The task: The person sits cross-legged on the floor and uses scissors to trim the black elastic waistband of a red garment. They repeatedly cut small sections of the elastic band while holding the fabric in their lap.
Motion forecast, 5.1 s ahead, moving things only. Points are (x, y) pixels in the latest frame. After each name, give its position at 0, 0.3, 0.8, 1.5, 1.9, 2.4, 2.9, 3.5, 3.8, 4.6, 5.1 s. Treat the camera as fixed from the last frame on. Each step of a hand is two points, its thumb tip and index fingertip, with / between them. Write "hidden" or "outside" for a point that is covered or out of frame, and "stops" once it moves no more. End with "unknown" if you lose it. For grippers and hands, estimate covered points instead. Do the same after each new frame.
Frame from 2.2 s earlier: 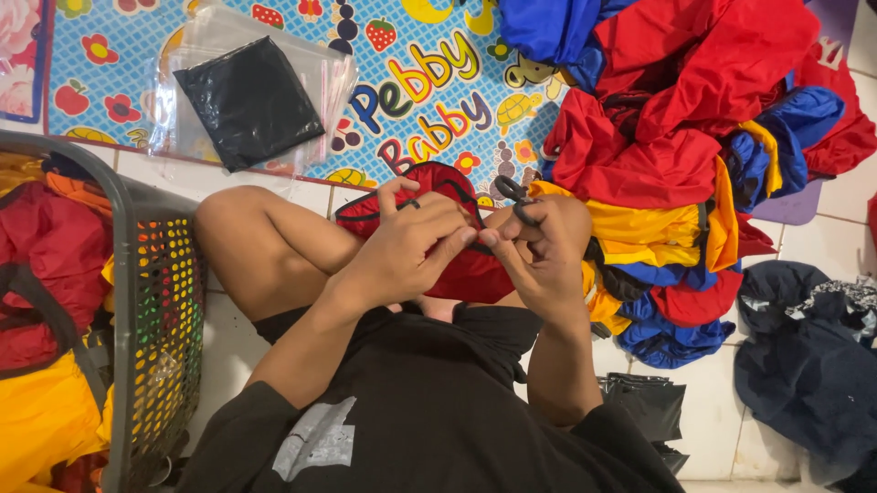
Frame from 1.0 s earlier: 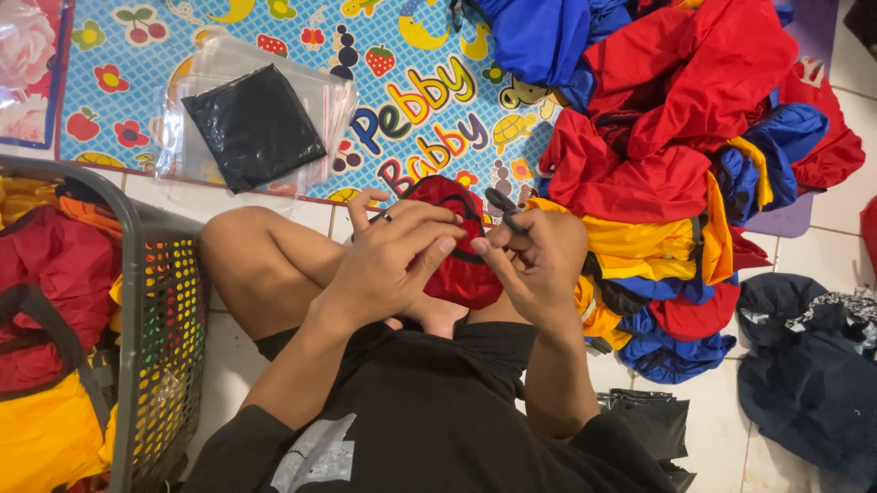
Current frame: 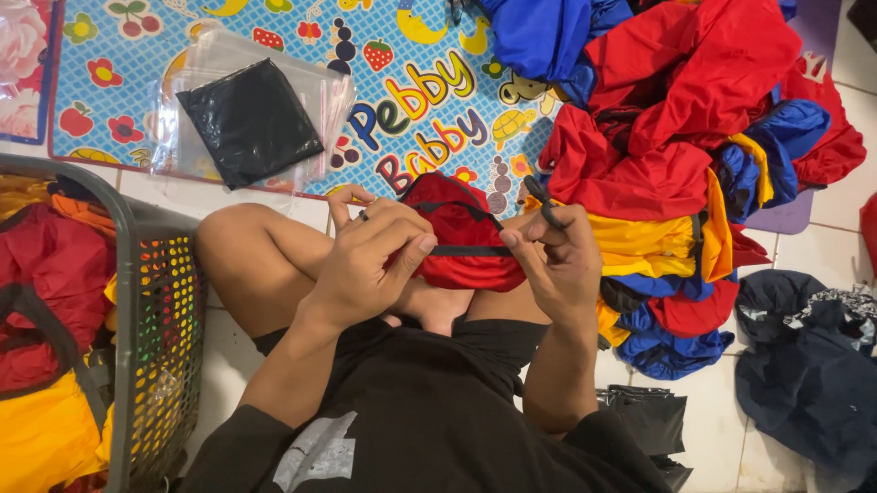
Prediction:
red garment with black elastic trim: (459, 238) (455, 235) (462, 233) (452, 237) (449, 228) (456, 229) (450, 233) (446, 243) (457, 240) (443, 224) (436, 272)
black-handled scissors: (544, 203) (523, 202) (558, 198) (600, 199) (595, 199) (521, 201) (542, 200) (557, 196) (538, 188) (550, 176) (506, 181)
left hand: (435, 232)/(424, 254) (445, 226)/(443, 240) (422, 223)/(410, 245) (356, 209)/(355, 233) (334, 202)/(332, 232) (450, 240)/(448, 255) (416, 232)/(404, 255) (379, 230)/(374, 260) (397, 194)/(383, 189) (430, 253)/(445, 233) (422, 268)/(451, 241)
right hand: (508, 233)/(536, 230) (491, 236)/(514, 234) (522, 219)/(543, 219) (562, 218)/(589, 222) (555, 219)/(579, 223) (507, 230)/(513, 223) (525, 230)/(533, 222) (531, 218)/(556, 218) (512, 217)/(532, 216) (497, 234)/(517, 198) (466, 231)/(476, 207)

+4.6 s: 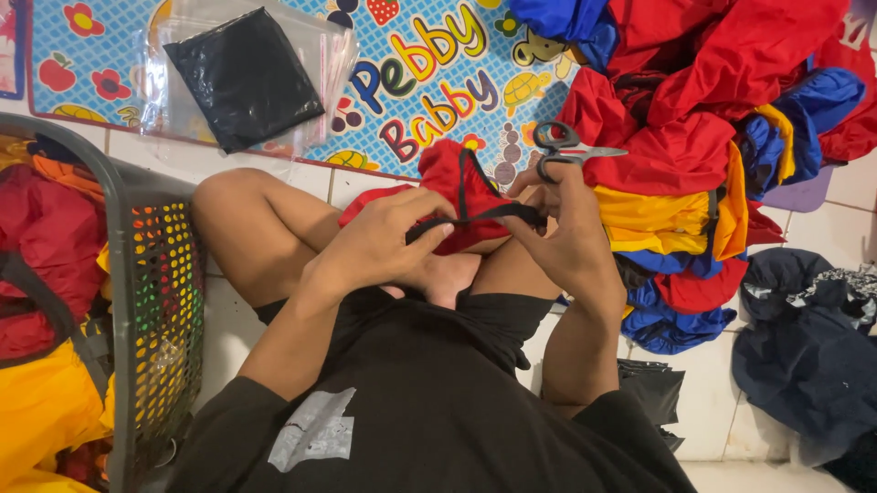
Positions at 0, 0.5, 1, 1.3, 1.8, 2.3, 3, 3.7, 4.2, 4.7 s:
red garment with black elastic trim: (449, 200) (440, 251) (441, 227) (453, 201) (434, 244) (425, 200) (453, 249) (443, 232) (435, 197) (418, 240)
black-handled scissors: (567, 151) (520, 155) (522, 177) (516, 186) (502, 194) (542, 181) (522, 186) (505, 186) (497, 216) (475, 260)
left hand: (434, 231)/(451, 209) (426, 246)/(457, 218) (402, 239)/(448, 234) (397, 185)/(420, 168) (424, 235)/(433, 238) (458, 233)/(463, 229) (457, 228)/(443, 207) (449, 215)/(443, 219) (438, 218)/(431, 210) (424, 214)/(429, 223)
right hand: (507, 212)/(530, 174) (473, 208)/(485, 182) (487, 242)/(507, 219) (488, 235)/(502, 208) (469, 257)/(483, 218) (481, 233)/(511, 202) (475, 237)/(502, 202) (473, 230)/(485, 199) (474, 232)/(473, 217) (460, 298)/(493, 271)

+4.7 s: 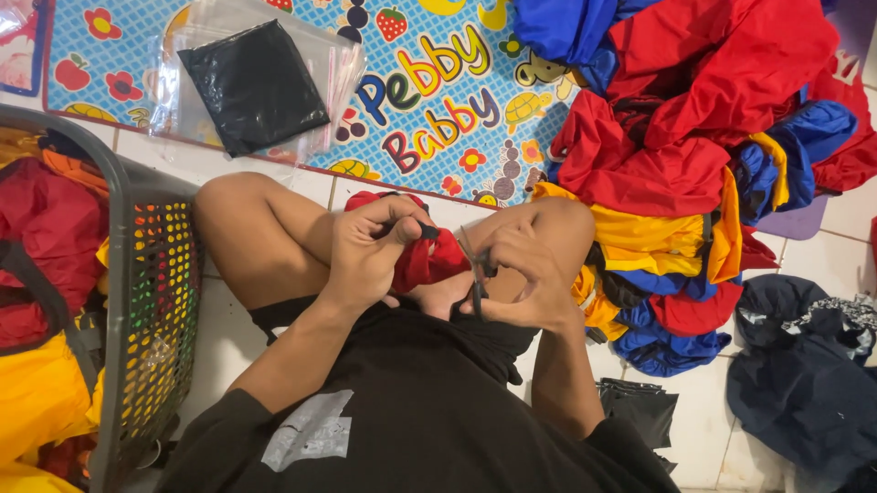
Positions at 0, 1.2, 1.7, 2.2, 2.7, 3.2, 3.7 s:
red garment with black elastic trim: (422, 249) (423, 267) (420, 253) (409, 244) (425, 238) (436, 241) (441, 252)
black-handled scissors: (476, 271) (465, 261) (520, 202) (528, 176) (482, 201) (543, 202) (548, 214)
left hand: (429, 224)/(433, 233) (427, 217)/(432, 243) (424, 213)/(432, 236) (437, 227)/(442, 241) (455, 232)/(442, 200) (413, 230)/(415, 246) (412, 236)/(415, 259)
right hand: (460, 307)/(493, 283) (459, 277)/(484, 274) (524, 205)/(483, 211) (571, 212)/(513, 182) (460, 239)/(481, 222) (515, 232)/(540, 231) (519, 245)/(546, 248)

